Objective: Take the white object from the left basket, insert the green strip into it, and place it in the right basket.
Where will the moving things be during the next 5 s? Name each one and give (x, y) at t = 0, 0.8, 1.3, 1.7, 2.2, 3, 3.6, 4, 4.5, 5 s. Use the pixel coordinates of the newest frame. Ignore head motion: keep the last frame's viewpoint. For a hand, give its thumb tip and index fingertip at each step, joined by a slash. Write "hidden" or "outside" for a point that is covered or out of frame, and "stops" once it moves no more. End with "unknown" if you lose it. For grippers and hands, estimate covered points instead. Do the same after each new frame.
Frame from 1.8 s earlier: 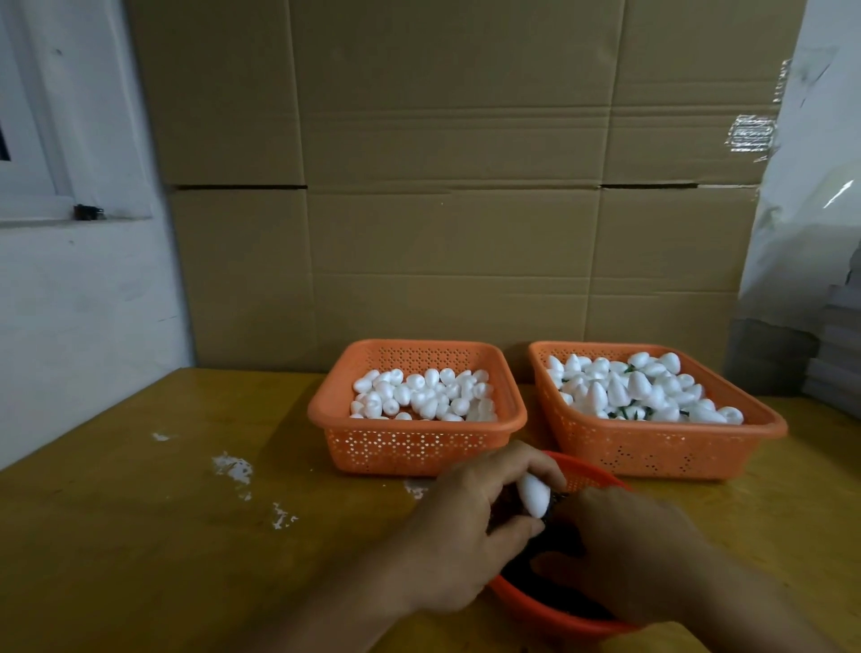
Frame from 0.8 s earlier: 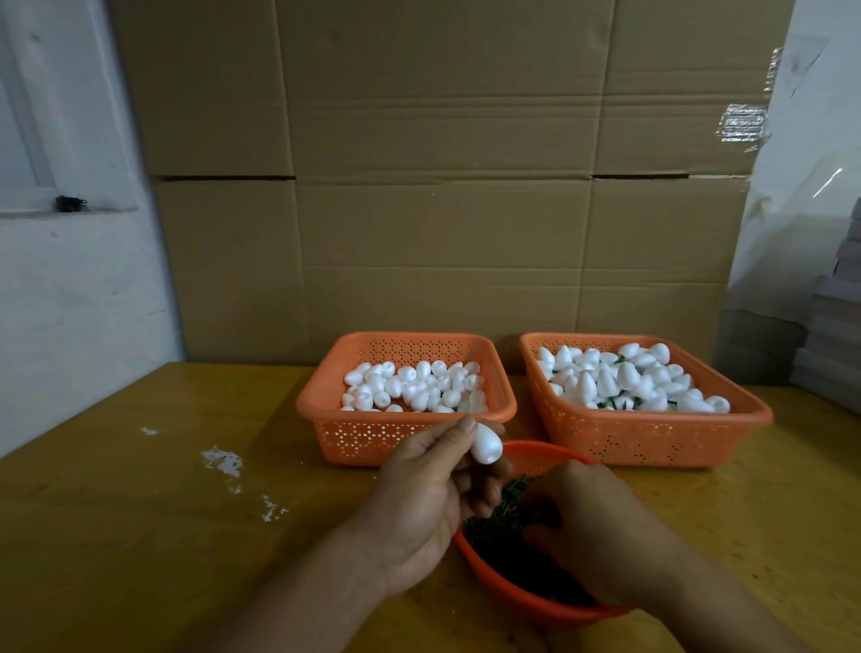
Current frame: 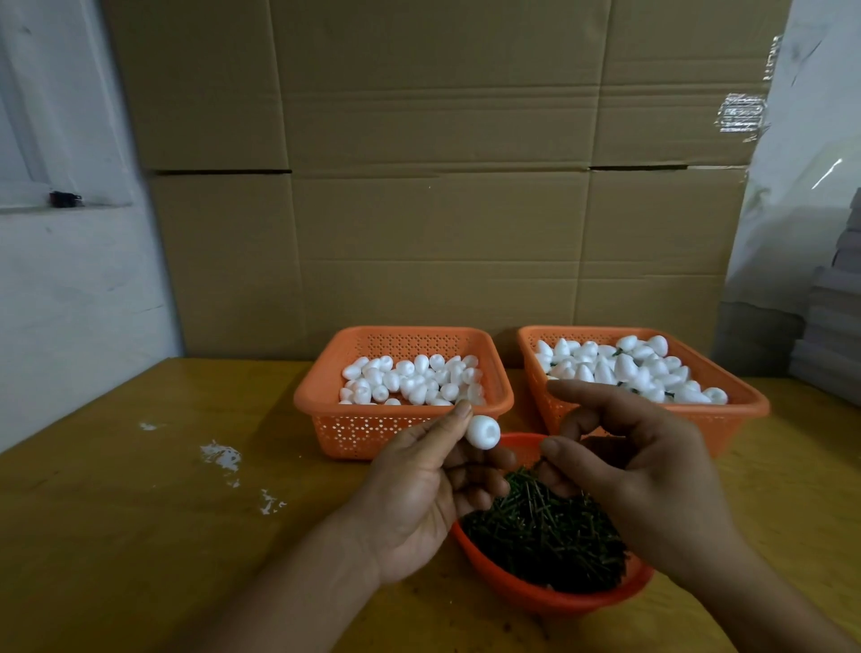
white foam teardrop bud: (483, 432) (488, 437) (495, 445) (503, 447) (505, 433) (496, 436) (504, 421) (555, 370) (613, 355) hidden
left hand: (476, 407)/(504, 434) (485, 405)/(511, 448) (496, 417)/(509, 447) (509, 420)/(513, 447) (514, 439)/(522, 437) (510, 446)/(512, 447) (521, 433)/(523, 429) (505, 435)/(489, 450) (515, 460)/(486, 496) (520, 464)/(477, 495)
right hand: (546, 452)/(548, 386) (529, 466)/(531, 413) (518, 470)/(510, 449) (515, 467)/(513, 480) (525, 468)/(514, 472) (506, 475)/(504, 476) (515, 465)/(503, 468) (561, 398)/(555, 411) (626, 366)/(627, 394) (626, 363)/(637, 376)

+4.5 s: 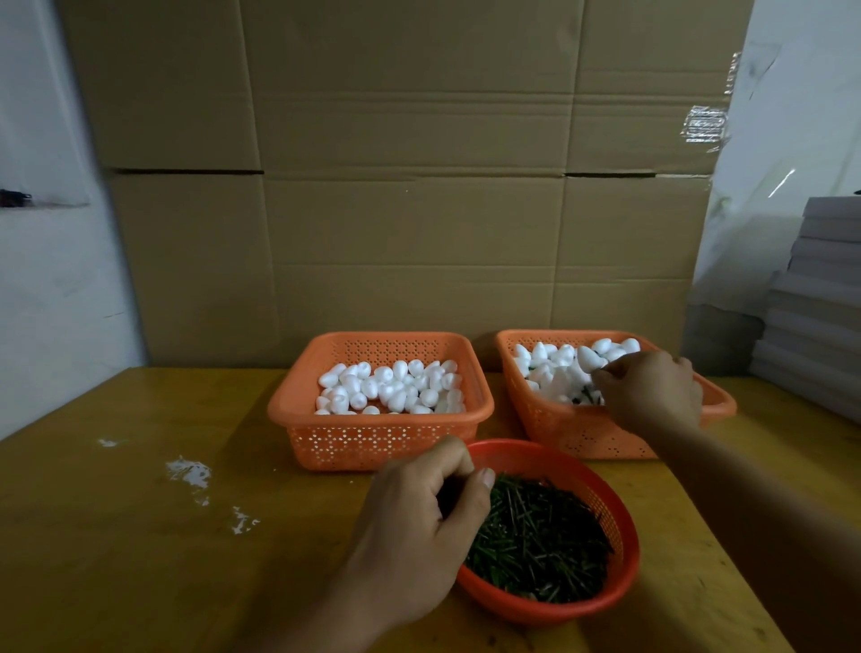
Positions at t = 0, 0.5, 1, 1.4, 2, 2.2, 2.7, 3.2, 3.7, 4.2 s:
left hand: (498, 471)/(469, 508) (503, 474)/(460, 507) (499, 482)/(456, 513) (481, 505)/(461, 512) (393, 373)/(406, 373) (414, 385)/(427, 377) (420, 401)/(431, 395) (425, 414)/(417, 401) (429, 412)/(435, 404) (425, 389)/(441, 379)
right hand: (602, 369)/(604, 398) (602, 367)/(613, 379) (604, 380)/(608, 341) (554, 426)/(551, 386) (527, 460)/(516, 425) (526, 467)/(514, 434) (510, 482)/(500, 444) stops

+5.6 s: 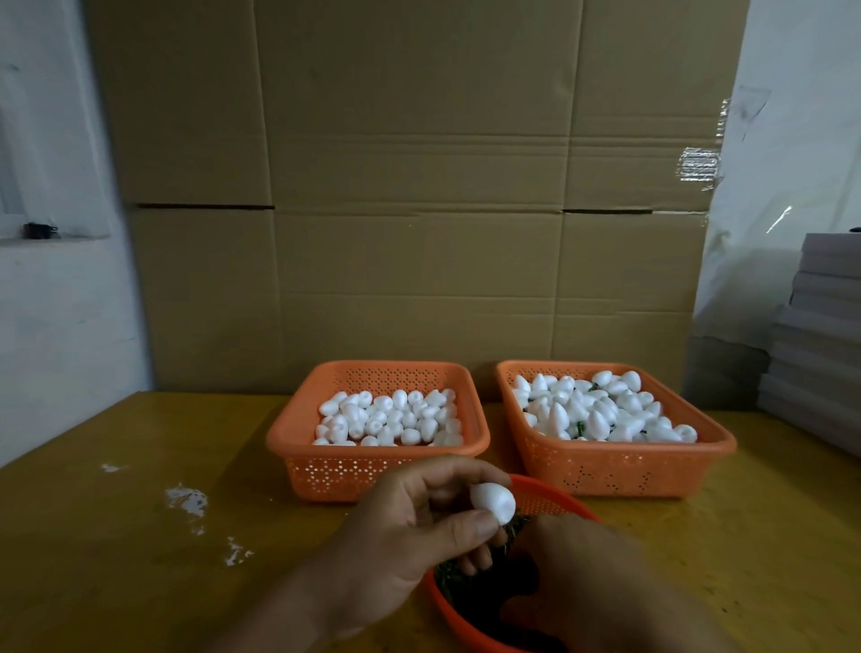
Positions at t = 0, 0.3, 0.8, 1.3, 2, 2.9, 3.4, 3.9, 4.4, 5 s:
white foam teardrop bud: (492, 502) (483, 506) (469, 495) (447, 486) (443, 491) (451, 508) (470, 471) (474, 468) (473, 470) (532, 430)
short green stem: hidden hidden hidden (497, 502) (475, 496) (471, 518) hidden hidden hidden (541, 454)
left hand: (497, 519)/(510, 489) (494, 506)/(496, 493) (473, 471)/(482, 507) (444, 445)/(469, 519) (442, 442)/(451, 533) (460, 454)/(456, 537) (492, 496)/(490, 482) (485, 481)/(495, 487) (487, 486)/(501, 483) (496, 511)/(499, 469)
right hand: (494, 601)/(515, 570) (511, 579)/(529, 576) (512, 555)/(522, 557) (507, 502)/(525, 521) (497, 507)/(505, 528) (476, 532)/(486, 536) (480, 507)/(483, 518) (473, 509)/(471, 513) (475, 504)/(465, 516) (540, 461)/(539, 477)

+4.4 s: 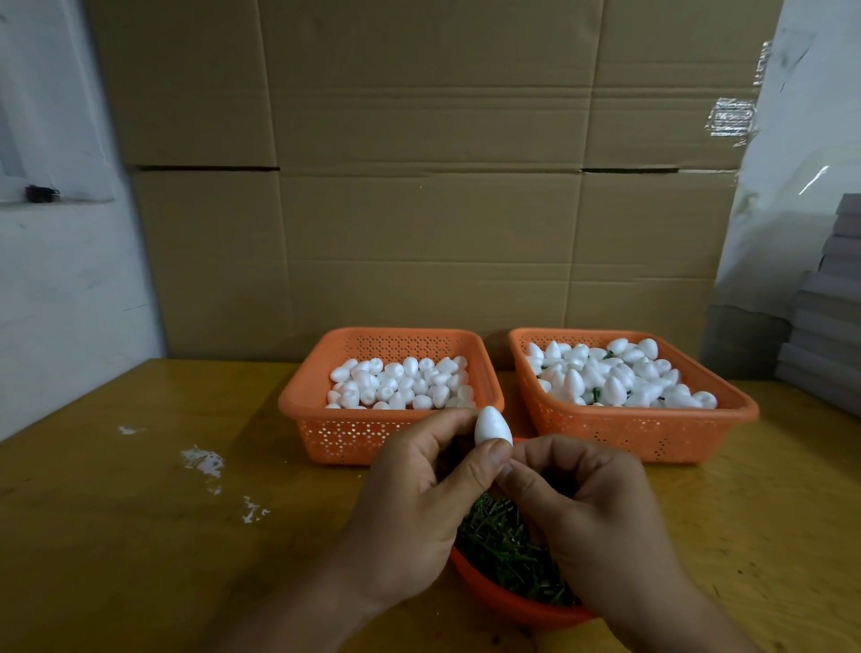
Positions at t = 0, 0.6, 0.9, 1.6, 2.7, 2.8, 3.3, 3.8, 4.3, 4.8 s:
white foam teardrop bud: (492, 429) (551, 392) (595, 370) hidden hidden hidden hidden hidden hidden hidden
short green stem: hidden (560, 417) (600, 391) hidden hidden hidden hidden hidden hidden hidden
white foam teardrop bud: hidden hidden hidden hidden hidden hidden hidden hidden (470, 406) (500, 476)
left hand: (507, 445)/(521, 443) (515, 471)/(519, 430) (516, 488)/(525, 478) (527, 484)/(522, 486) (388, 373)/(392, 377) (382, 391)/(380, 394) (397, 406)/(390, 404) (406, 376)/(419, 368) (474, 418)/(487, 404) (509, 488)/(528, 449)
right hand: (495, 463)/(485, 475) (558, 424)/(557, 439) (599, 396)/(595, 406) (640, 386)/(651, 407) (545, 446)/(532, 443) (543, 449)/(530, 445) (540, 454)/(529, 452) (539, 462)/(527, 455) (529, 467)/(517, 455) (512, 509)/(512, 493)

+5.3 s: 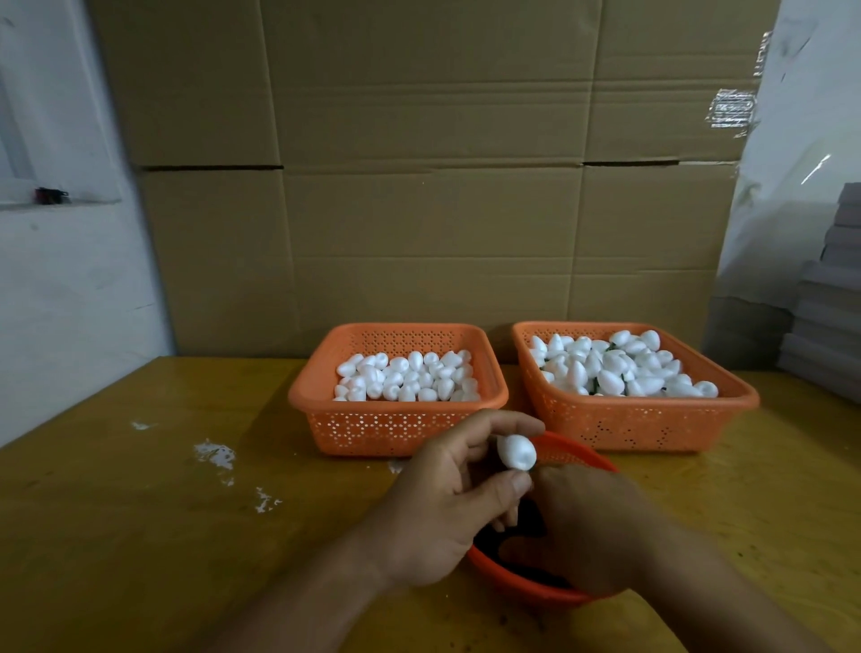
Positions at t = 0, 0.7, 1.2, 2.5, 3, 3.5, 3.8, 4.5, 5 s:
white foam teardrop bud: (517, 452) (484, 440) (469, 437) (466, 445) (469, 446) (487, 426) (489, 417) (486, 415) (494, 406)
left hand: (529, 476)/(545, 433) (491, 417)/(489, 434) (467, 403)/(485, 437) (470, 396)/(476, 453) (473, 398)/(480, 451) (479, 410)/(504, 433) (490, 422)/(508, 432) (493, 417)/(507, 436) (500, 418)/(515, 433)
right hand: (490, 539)/(500, 514) (516, 499)/(528, 514) (523, 451)/(526, 461) (495, 460)/(496, 437) (488, 471)/(486, 456) (502, 455)/(501, 455) (504, 452)/(499, 455) (493, 446)/(487, 449) (508, 438)/(500, 445)

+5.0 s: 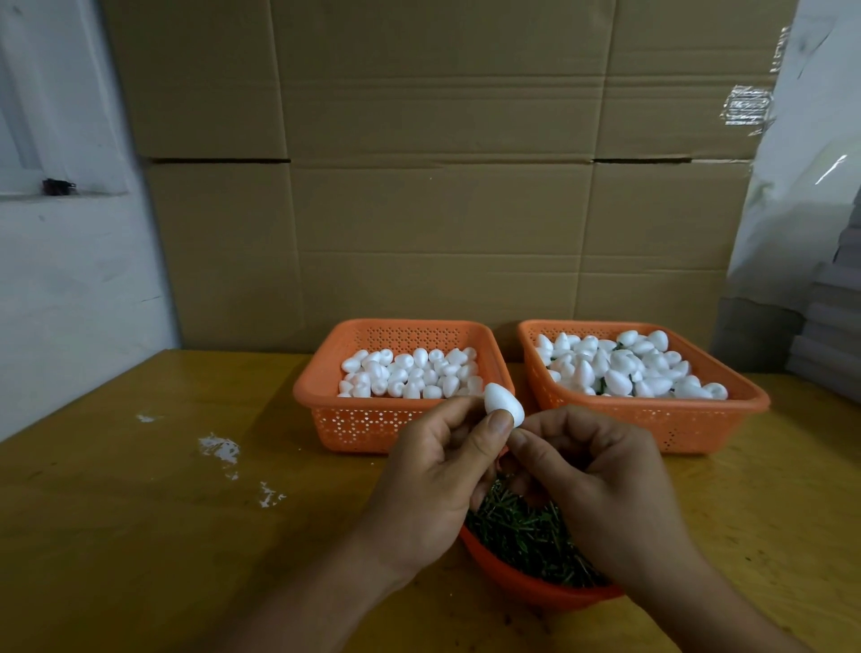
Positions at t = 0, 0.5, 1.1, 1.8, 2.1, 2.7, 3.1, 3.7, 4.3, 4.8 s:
white foam teardrop bud: (503, 405) (637, 344) hidden hidden hidden hidden hidden hidden hidden hidden
white foam teardrop bud: hidden hidden hidden hidden hidden hidden hidden hidden (447, 345) (483, 431)
left hand: (509, 418)/(524, 433) (518, 453)/(525, 456) (527, 470)/(535, 482) (507, 444)/(468, 481) (448, 399)/(443, 407) (399, 380)/(399, 383) (416, 401)/(413, 383) (416, 384)/(413, 382) (449, 353)/(450, 343) (480, 413)/(506, 405)
right hand: (517, 438)/(509, 445) (645, 356)/(643, 377) (650, 378)/(674, 380) (585, 394)/(600, 424) (537, 456)/(569, 478) (517, 489)/(522, 485) (520, 492)/(521, 478) (521, 492)/(519, 475) (518, 489)/(519, 477) (509, 524)/(526, 525)

